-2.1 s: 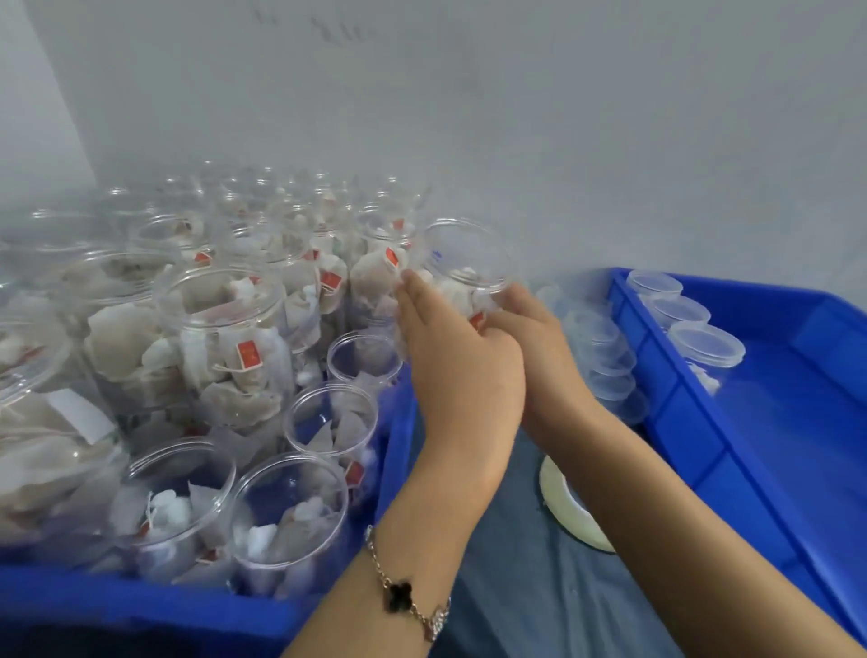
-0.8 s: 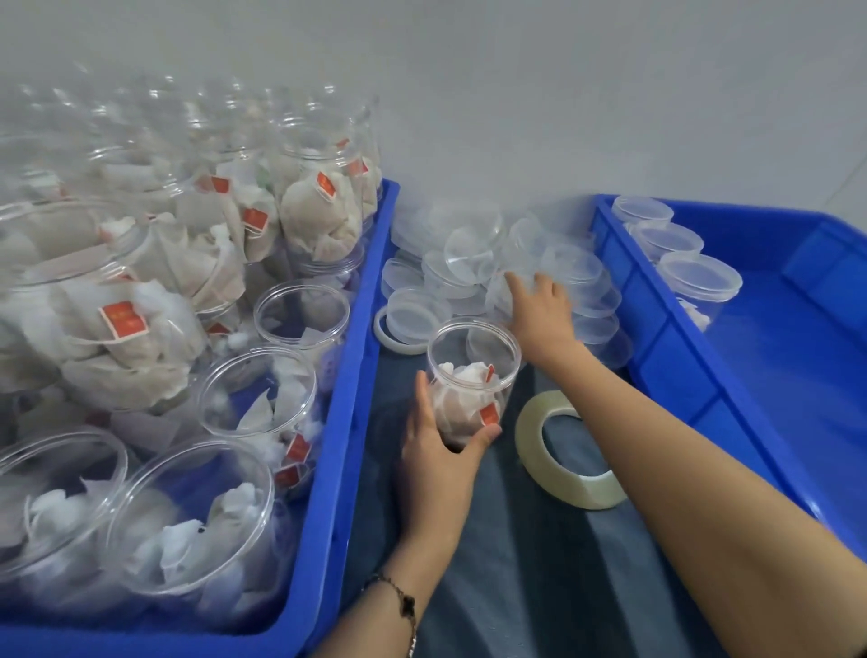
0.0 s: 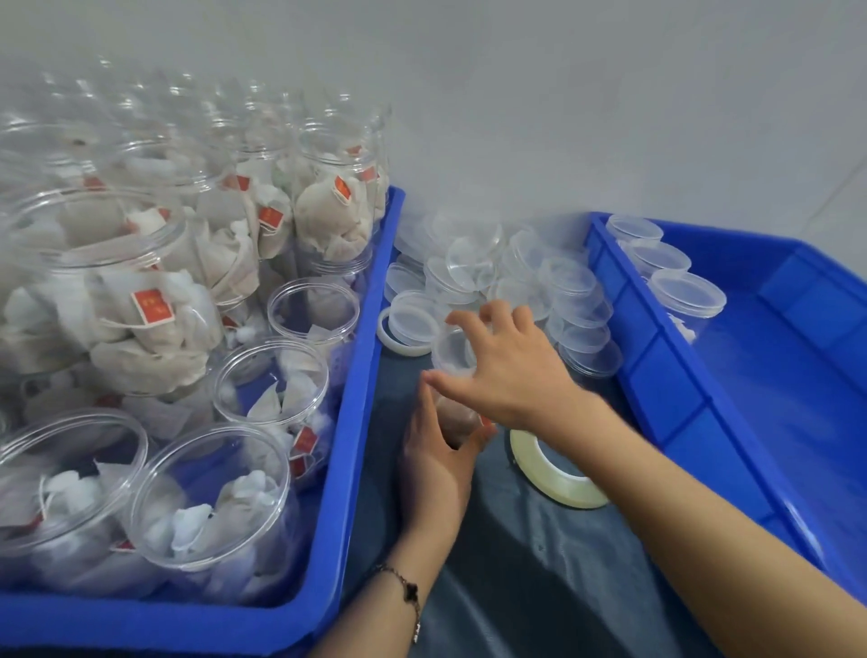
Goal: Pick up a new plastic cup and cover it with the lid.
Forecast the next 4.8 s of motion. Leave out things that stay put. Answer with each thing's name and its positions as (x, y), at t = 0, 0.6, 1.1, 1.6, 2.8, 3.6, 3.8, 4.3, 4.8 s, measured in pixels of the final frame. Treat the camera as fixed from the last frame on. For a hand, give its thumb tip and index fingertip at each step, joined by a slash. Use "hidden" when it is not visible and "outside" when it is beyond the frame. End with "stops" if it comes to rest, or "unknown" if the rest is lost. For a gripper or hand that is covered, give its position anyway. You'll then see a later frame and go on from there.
clear plastic cup of tea bags: (459, 414) (459, 412) (459, 411) (477, 394) (483, 397) (483, 397) (483, 397) (483, 396) (494, 406)
translucent plastic lid: (463, 353) (460, 353) (464, 356) (480, 356) stops
roll of clear tape: (566, 456) (566, 456) (566, 456) (573, 450) (565, 496) (606, 407) (602, 406) (593, 405) (603, 399)
left hand: (494, 424)/(427, 368) (495, 423)/(430, 367) (495, 427)/(433, 365) (498, 424)/(414, 370) (476, 445)/(460, 466) (463, 403)/(453, 414) (459, 400)/(447, 411) (463, 400)/(446, 408) (507, 399)/(499, 356)
right hand: (423, 373)/(452, 320) (426, 362)/(414, 329) (427, 362)/(430, 318) (521, 480)/(550, 421) (525, 539)/(552, 507) (571, 409)/(598, 434) (566, 405)/(591, 422) (559, 405)/(575, 405) (556, 410)/(591, 418)

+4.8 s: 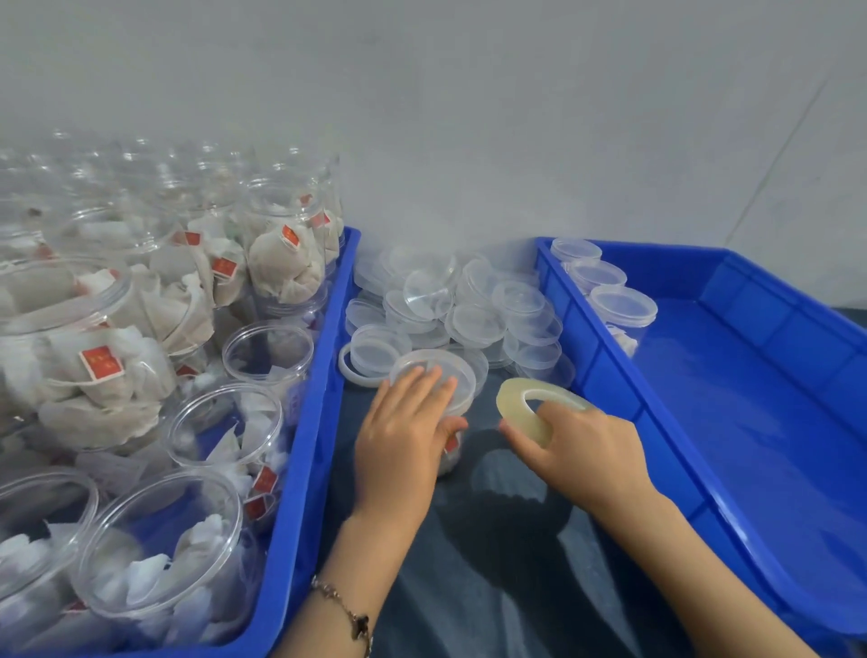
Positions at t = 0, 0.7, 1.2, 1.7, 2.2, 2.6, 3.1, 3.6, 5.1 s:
clear plastic cup of tea bags: (444, 427) (453, 451) (469, 428) (459, 444) (457, 465) (456, 457) (458, 463) (459, 448) (462, 459)
translucent plastic lid: (433, 380) (444, 401) (454, 404) (438, 403) (434, 409) (435, 412) (437, 412) (432, 406) (441, 401)
roll of clear tape: (542, 411) (515, 380) (502, 376) (551, 471) (549, 521) (569, 445) (521, 394) (544, 439) (526, 433)
left hand: (457, 419)/(448, 380) (444, 436)/(461, 407) (506, 415)/(470, 379) (471, 425)/(479, 365) (427, 443)/(481, 387) (444, 454)/(480, 394) (456, 446)/(476, 423) (435, 439)/(453, 390) (422, 443)/(480, 378)
right hand: (502, 426)/(540, 430) (491, 380)/(522, 379) (485, 383)/(510, 373) (559, 476)/(559, 439) (563, 506)/(584, 547) (533, 474)/(576, 480) (489, 398)/(521, 401) (508, 440)/(540, 444) (489, 446)/(520, 431)

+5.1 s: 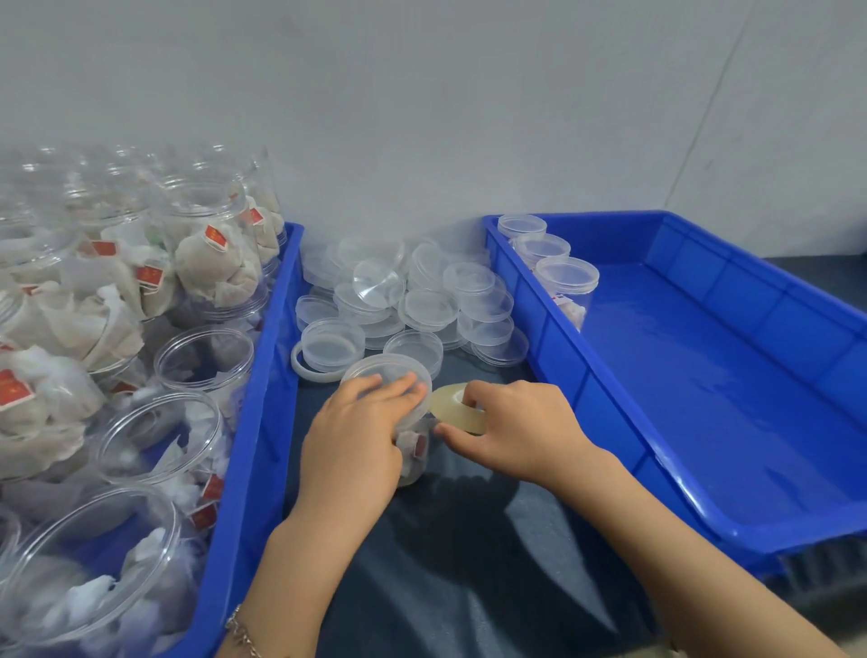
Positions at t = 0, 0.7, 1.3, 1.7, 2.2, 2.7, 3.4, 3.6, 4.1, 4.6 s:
clear plastic cup of tea bags: (409, 441) (398, 432) (396, 431) (398, 430) (386, 407) (387, 403) (403, 446) (402, 445) (419, 471) (553, 313)
translucent plastic lid: (386, 387) (380, 384) (375, 379) (379, 379) (382, 373) (383, 375) (408, 406) (408, 409) (413, 424) (558, 277)
roll of clear tape: (467, 407) (450, 361) (471, 395) (467, 379) (446, 387) (441, 346) (435, 291) (451, 342) (499, 411) (502, 422)
left hand: (370, 430)/(422, 360) (358, 439)/(412, 380) (394, 419)/(402, 392) (392, 409)/(405, 383) (460, 397)/(417, 323) (429, 378)/(420, 350) (471, 446)/(464, 415) (462, 409)/(449, 383) (381, 401)/(356, 373) (517, 267)/(496, 230)
right hand: (436, 425)/(470, 407) (474, 370)/(463, 365) (483, 418)/(455, 348) (439, 384)/(451, 338) (425, 381)/(439, 368) (433, 372)/(423, 346) (436, 287)/(435, 289) (437, 336)/(447, 330) (456, 429)/(459, 399) (503, 348)/(521, 279)

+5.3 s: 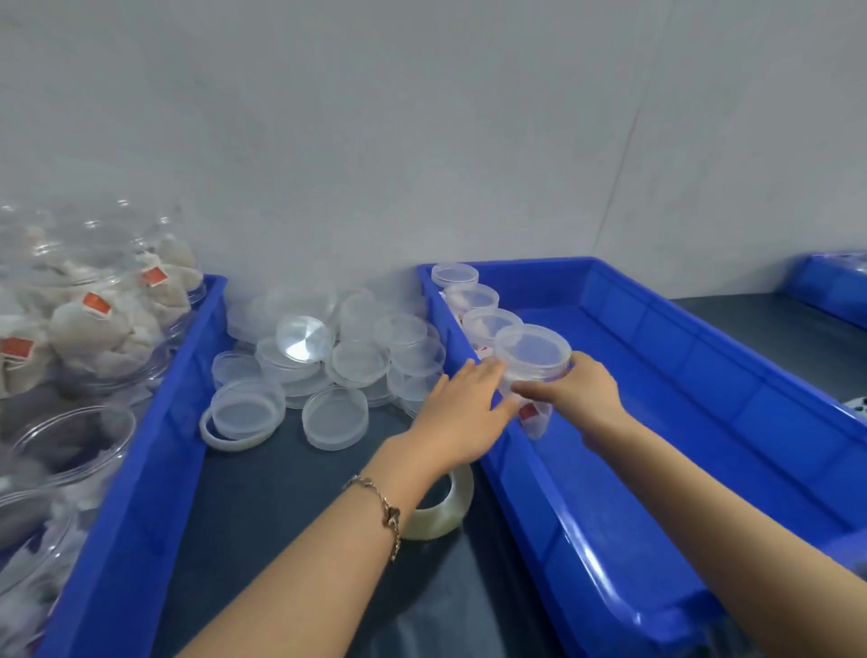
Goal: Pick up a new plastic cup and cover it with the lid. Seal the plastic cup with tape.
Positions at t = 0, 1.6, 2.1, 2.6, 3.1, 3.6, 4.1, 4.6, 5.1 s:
clear plastic cup of tea bags: (530, 391) (494, 398) stops
translucent plastic lid: (531, 350) (508, 369) stops
clear plastic cup of tea bags: hidden outside (36, 514) (276, 491) (280, 489) (282, 485) stops
translucent plastic lid: (335, 417) (335, 417) (335, 417) (335, 417) (330, 412) (351, 358) (351, 404) (347, 416) (338, 363)
thin clear plastic lid: hidden hidden hidden hidden hidden hidden hidden (341, 422) (353, 439)
left hand: (517, 392)/(503, 352) outside unknown
right hand: (511, 383)/(533, 374) outside unknown

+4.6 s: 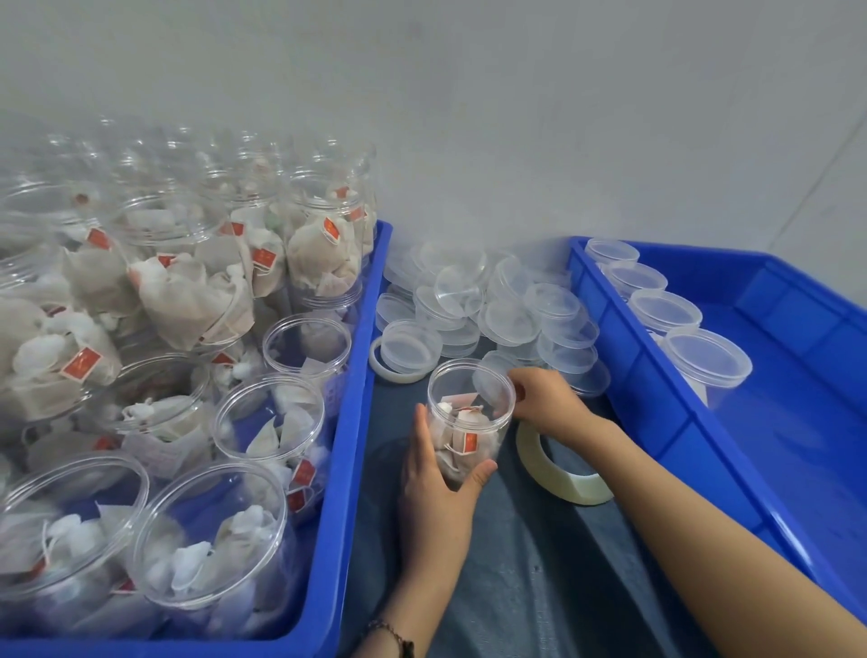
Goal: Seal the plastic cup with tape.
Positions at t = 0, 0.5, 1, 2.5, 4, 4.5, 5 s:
roll of clear tape: (570, 454) (570, 454) (570, 454) (577, 458) (588, 501) (593, 447) (589, 439)
translucent plastic lid: (505, 372) (518, 318) (463, 383) (474, 393) stops
thin clear plastic lid: (499, 376) (513, 394) stops
left hand: (493, 462)/(418, 399) (495, 463)/(420, 400) (494, 458)/(420, 401) (491, 465)/(419, 401) (444, 468)/(442, 471) (445, 440)/(441, 449) (446, 434)/(438, 445)
right hand: (500, 407)/(508, 403) (545, 299)/(548, 290) (444, 376)/(425, 334) (541, 493)/(554, 460) (574, 505)/(625, 535) (568, 445)/(606, 473) (577, 438)/(600, 462)

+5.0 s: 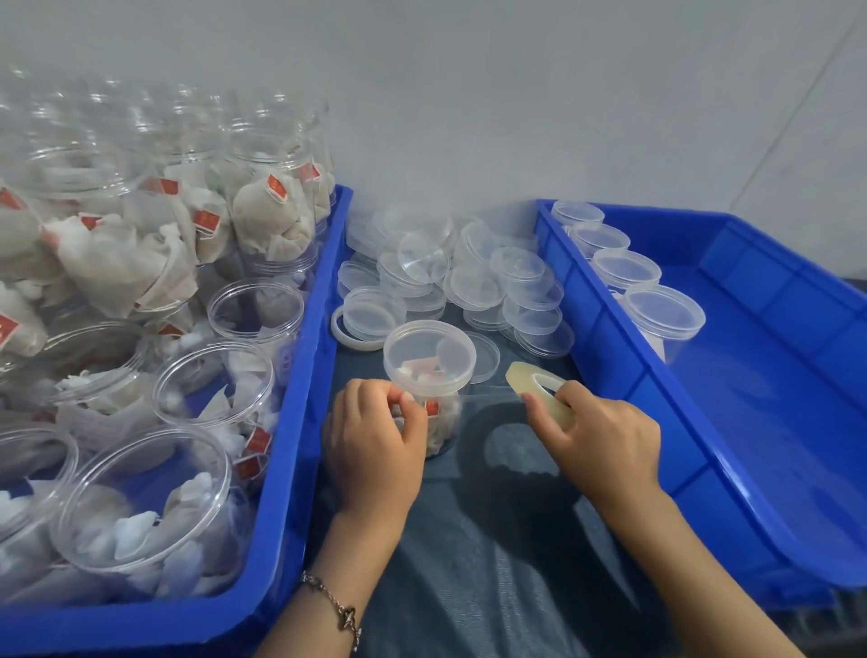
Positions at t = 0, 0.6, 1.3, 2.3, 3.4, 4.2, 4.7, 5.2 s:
roll of clear tape: (546, 393) (553, 396) (513, 340) (519, 365) (510, 337) (509, 401) (555, 371) (520, 340)
clear plastic cup of tea bags: (431, 391) (439, 402) (449, 401) (426, 400) (452, 410) (430, 394) (440, 397) (439, 393)
left hand: (402, 394)/(396, 406) (458, 391)/(449, 359) (435, 389)/(459, 365) (531, 373)/(473, 281) (428, 398)/(469, 341) (435, 378)/(455, 345) (414, 386)/(452, 362) (425, 378)/(457, 360)
right hand: (533, 392)/(558, 416) (521, 422)/(567, 418) (510, 346)/(529, 343) (523, 400)/(531, 361) (516, 353)/(501, 321) (515, 425)/(510, 403) (515, 401)/(552, 393) (484, 344)/(534, 367)

